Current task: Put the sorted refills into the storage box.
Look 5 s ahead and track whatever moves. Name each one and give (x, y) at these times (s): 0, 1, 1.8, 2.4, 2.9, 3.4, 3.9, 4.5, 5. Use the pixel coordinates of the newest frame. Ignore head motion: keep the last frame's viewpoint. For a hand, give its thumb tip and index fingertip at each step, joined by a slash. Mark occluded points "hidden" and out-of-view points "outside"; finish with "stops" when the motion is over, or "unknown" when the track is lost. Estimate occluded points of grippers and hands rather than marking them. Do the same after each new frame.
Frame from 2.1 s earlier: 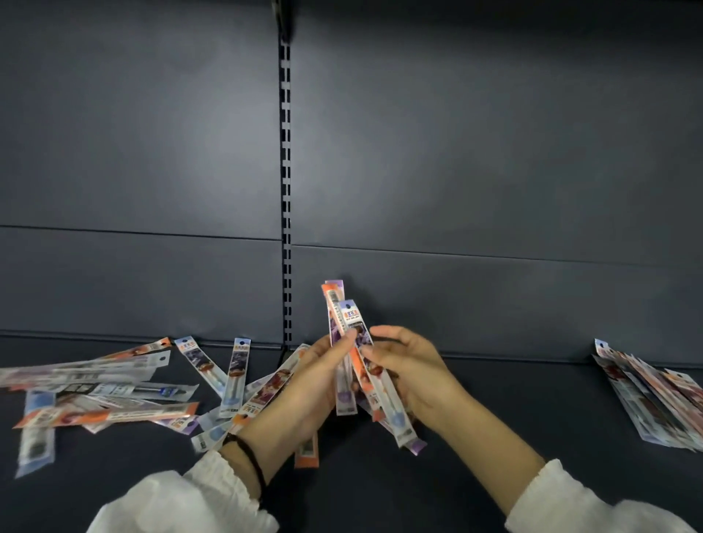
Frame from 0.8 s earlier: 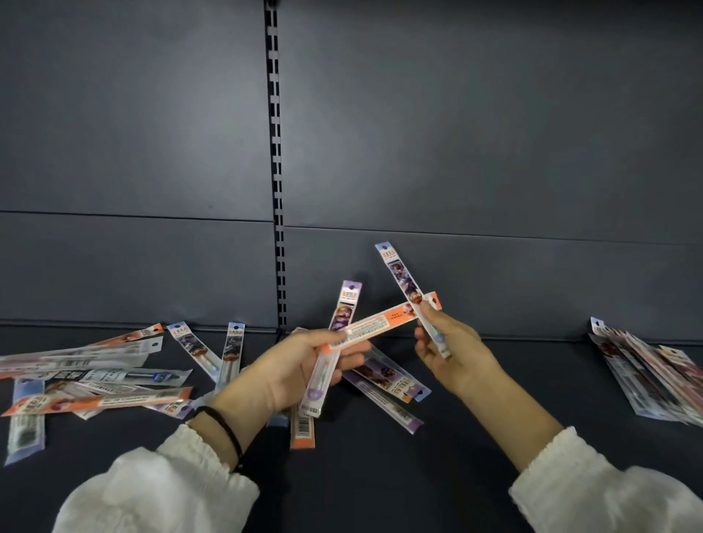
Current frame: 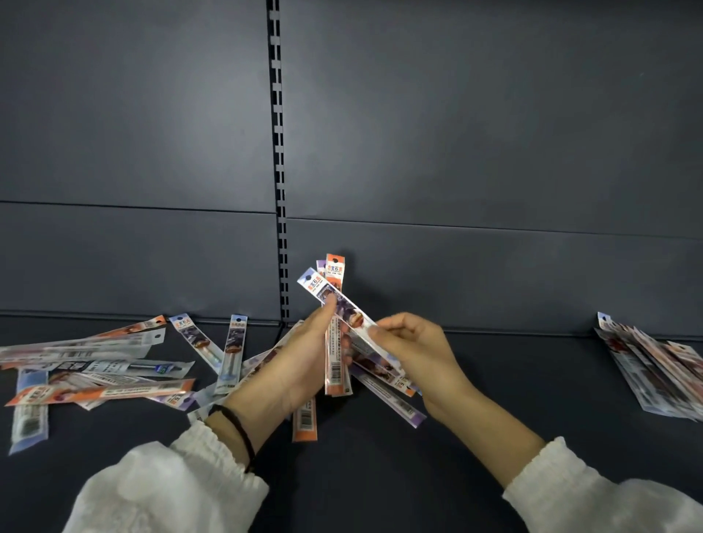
bundle of pen refill packs: (335, 326) (303, 315) (311, 331) (315, 332) (291, 316) (345, 334) (343, 349) (303, 322) (311, 325)
purple refill pack: hidden (368, 353) (382, 306) (370, 304) (373, 324) (358, 332) (351, 338) (301, 318) (312, 324)
orange refill pack: (384, 376) (368, 358) (377, 341) (374, 341) (374, 341) (372, 336) hidden hidden hidden
purple refill pack: (388, 398) (388, 398) (388, 398) (388, 398) (388, 398) (388, 398) (388, 398) (401, 351) (389, 303)
blue refill pack: hidden hidden (404, 360) (404, 360) (404, 360) (404, 360) (404, 360) (400, 347) (382, 319)
left hand: (344, 294)/(361, 314) (304, 285)/(322, 290) (320, 306)/(328, 305) (335, 306)/(334, 313) (306, 294)/(306, 293) (365, 325)/(382, 330) (373, 329)/(375, 332) (316, 305)/(323, 296) (323, 304)/(331, 302)
right hand: (367, 329)/(367, 330) (379, 370)/(386, 361) (415, 316)/(412, 322) (399, 322)/(396, 325) (397, 329)/(402, 300) (389, 299)/(378, 281) (391, 277)/(387, 265) (408, 365)/(404, 350) (388, 319)/(382, 316)

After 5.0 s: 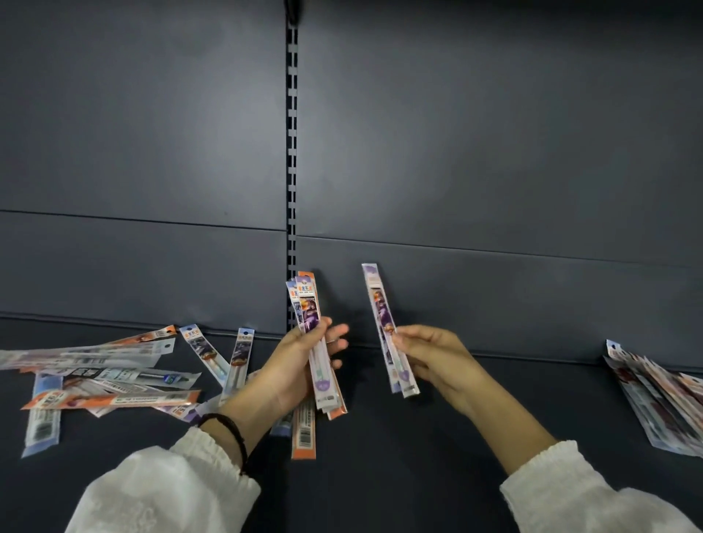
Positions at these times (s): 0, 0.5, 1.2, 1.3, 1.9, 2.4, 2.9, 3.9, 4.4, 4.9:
bundle of pen refill packs: (315, 343) (346, 346) (325, 346) (329, 350) (297, 343) (341, 378) (312, 347) (202, 334) (197, 347) (209, 352)
purple refill pack: (389, 330) (365, 341) (337, 340) (339, 344) hidden hidden hidden hidden hidden hidden
blue refill pack: (384, 341) (386, 354) (362, 352) (363, 351) (386, 306) (366, 376) (316, 339) (187, 331) (183, 340) hidden
orange refill pack: hidden hidden hidden hidden hidden hidden hidden (269, 365) (277, 342) (260, 318)
orange refill pack: (304, 426) (304, 426) (304, 426) (304, 426) (304, 426) (304, 426) (304, 426) (304, 426) (303, 390) (294, 346)
left hand: (328, 323)/(336, 321) (346, 317)/(363, 323) (335, 326)/(342, 329) (336, 329)/(344, 330) (309, 307)/(312, 320) (369, 349)/(389, 370) (330, 321)/(343, 332) (224, 310)/(231, 313) (225, 321)/(224, 326) (226, 321)/(247, 319)
right hand: (391, 341)/(385, 337) (363, 352)/(368, 350) (361, 358)/(365, 358) (363, 360)/(365, 360) (411, 321)/(412, 318) (389, 345)/(389, 315) (381, 335)/(383, 320) (258, 388)/(278, 391) (272, 368)/(274, 347) (264, 344)/(272, 330)

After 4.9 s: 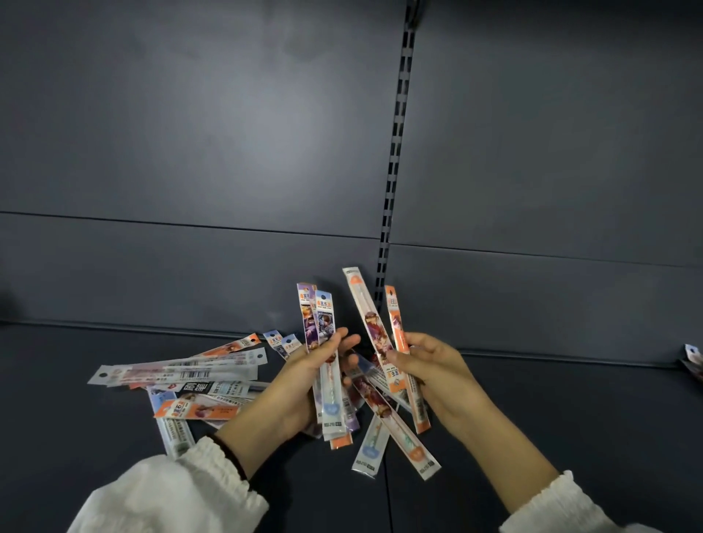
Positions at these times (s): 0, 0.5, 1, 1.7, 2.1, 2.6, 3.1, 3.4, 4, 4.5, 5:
bundle of pen refill packs: (326, 365) (330, 372) (349, 380) (338, 377) (344, 387) (309, 359) (316, 361) (319, 362) (334, 365) (318, 358) (321, 365)
orange refill pack: (375, 330) (346, 347) (364, 364) (390, 334) (370, 379) (308, 350) (315, 354) (318, 357) hidden hidden hidden
orange refill pack: (406, 357) (392, 370) (375, 359) (354, 376) (350, 382) hidden hidden hidden hidden hidden hidden
blue and clear refill packs: hidden hidden hidden (402, 397) (402, 397) (370, 370) (398, 381) (399, 380) (368, 356) (331, 345) (324, 359)
blue refill pack: (376, 434) (376, 434) (376, 434) (376, 434) (376, 434) (376, 434) (451, 433) (457, 437) hidden hidden (442, 422)
left hand: (344, 334)/(356, 330) (351, 341)/(361, 346) (367, 352)/(375, 356) (360, 360)/(370, 353) (363, 346)/(385, 373) (333, 317)/(334, 327) (334, 327)/(346, 329) (339, 330)/(350, 333) (351, 335)/(369, 343) (333, 325)/(343, 318) (344, 333)/(355, 334)
right hand: (385, 357)/(386, 342) (378, 346)/(370, 363) (375, 354)/(369, 350) (425, 328)/(427, 324) (394, 335)/(395, 335) (361, 383)/(387, 368) (400, 398)/(405, 364) (391, 393)/(400, 369) (361, 364)/(372, 349) (371, 351)/(358, 345) (407, 398)/(410, 392)

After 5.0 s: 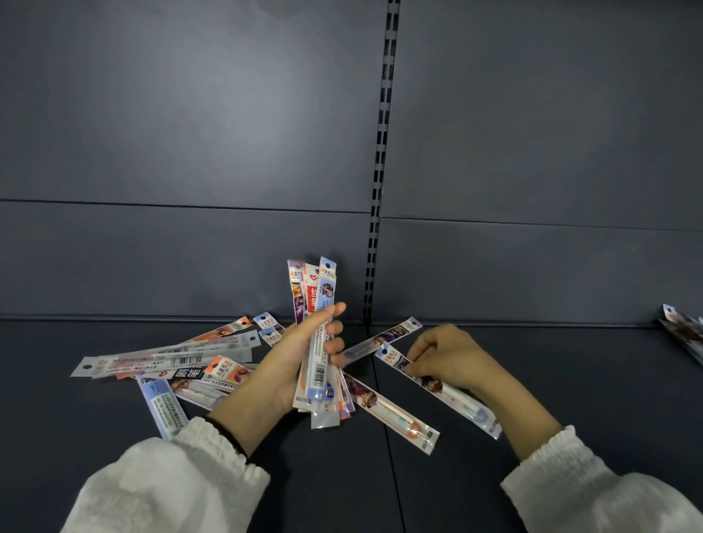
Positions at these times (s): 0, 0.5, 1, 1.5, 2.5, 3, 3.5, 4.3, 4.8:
bundle of pen refill packs: (317, 343) (339, 359) (314, 341) (317, 344) (329, 347) (273, 319) (285, 334) (309, 350) (193, 336)
blue refill pack: (439, 390) (377, 345) hidden hidden hidden hidden hidden hidden hidden
purple refill pack: (379, 341) (377, 342) (375, 342) (401, 359) (374, 316) (284, 321) (291, 325) hidden hidden
orange refill pack: (390, 412) (390, 412) (390, 412) (390, 412) (390, 412) (388, 427) (426, 399) (322, 373) (24, 336)
orange refill pack: (218, 386) (218, 386) (218, 386) (218, 386) (218, 386) (218, 386) (218, 386) (280, 388) (304, 389)
left hand: (339, 309)/(350, 310) (368, 323)/(389, 335) (347, 308)/(323, 320) (335, 308)/(349, 315) (345, 317)/(362, 315) (277, 278)/(286, 278) (299, 293)/(310, 298) (334, 315)/(355, 320) (214, 307)/(232, 309)
right hand: (404, 370)/(406, 364) (381, 311)/(392, 307) (372, 341)/(368, 331) (393, 357)/(410, 346) (372, 326)/(368, 313) (343, 381)/(361, 371) (391, 369)/(396, 367) (334, 295)/(331, 306) (296, 378)/(305, 356)

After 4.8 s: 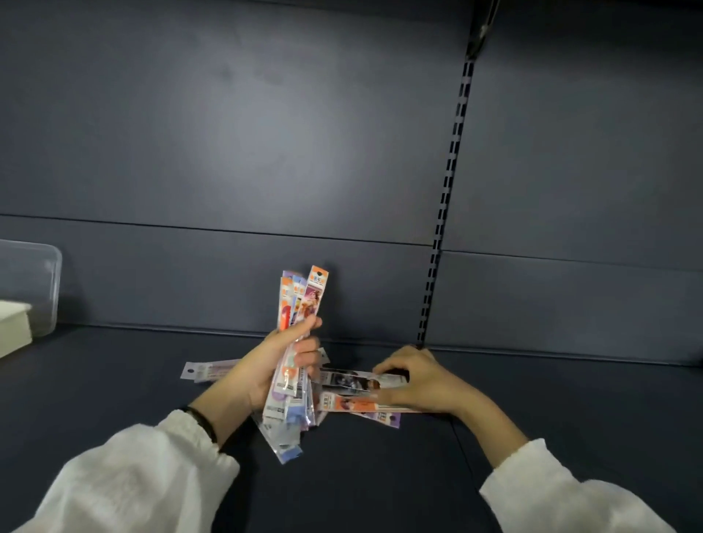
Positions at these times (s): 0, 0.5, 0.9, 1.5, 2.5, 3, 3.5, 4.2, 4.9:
bundle of pen refill packs: (297, 347) (285, 329) (308, 336) (286, 330) (317, 351) (316, 353) (290, 341) (336, 369) (362, 346)
orange refill pack: (302, 330) (289, 316) (314, 321) hidden hidden hidden hidden hidden hidden
pair of blue refill packs: (362, 381) (381, 335) (358, 340) (300, 334) (331, 358) hidden hidden hidden hidden
orange refill pack: (379, 404) (393, 397) (385, 398) (373, 399) (404, 352) (328, 354) hidden hidden hidden
purple refill pack: (373, 416) (373, 416) (373, 416) (373, 416) (373, 416) (373, 416) (354, 382) (393, 343) (378, 333)
left hand: (322, 323)/(323, 326) (309, 312)/(319, 313) (332, 315)/(347, 317) (302, 297)/(314, 299) (334, 320)/(346, 319) (347, 328)/(345, 332) (314, 324)/(305, 324) (367, 349)/(376, 343) (396, 334)/(392, 315)
right hand: (371, 394)/(373, 374) (392, 357)/(399, 358) (353, 350)/(353, 364) (365, 404)/(367, 383) (395, 321)/(386, 322) (366, 340)/(366, 349) (373, 393)/(368, 373) (415, 297)/(427, 278) (386, 289)/(406, 255)

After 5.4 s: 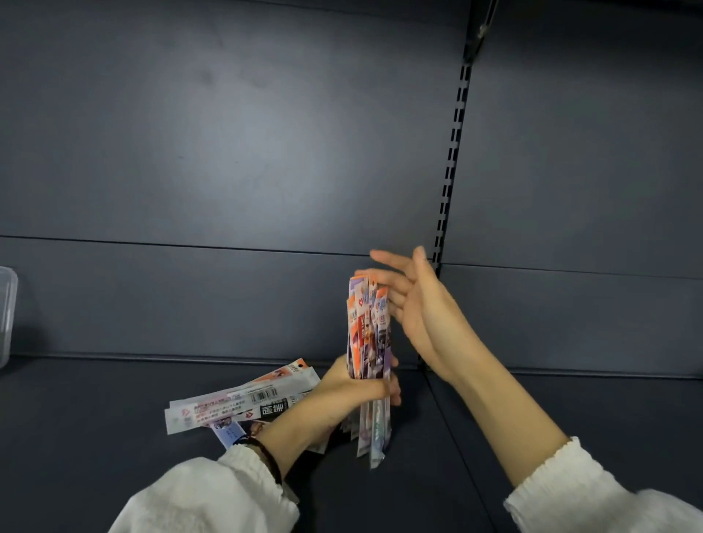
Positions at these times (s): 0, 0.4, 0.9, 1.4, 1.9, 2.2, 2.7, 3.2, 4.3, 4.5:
bundle of pen refill packs: (370, 365) (372, 370) (422, 376) outside outside outside outside hidden hidden hidden
clear refill pack with black label: (275, 408) (275, 408) (275, 408) (275, 408) (275, 408) (275, 408) (275, 408) (275, 408) (254, 348) (196, 344)
left hand: (397, 389)/(397, 366) (403, 417)/(405, 394) (440, 414)/(437, 374) outside/(701, 404) outside outside (525, 413)/(497, 381) (232, 428)/(236, 382) (239, 326)/(259, 334) (186, 315)/(202, 331)
right hand: (411, 253)/(366, 257) (348, 327)/(358, 272) (411, 287)/(416, 285) (656, 333)/(638, 321) outside outside (594, 402)/(557, 367) (307, 444)/(300, 394) (260, 369)/(257, 384) (278, 378)/(272, 378)

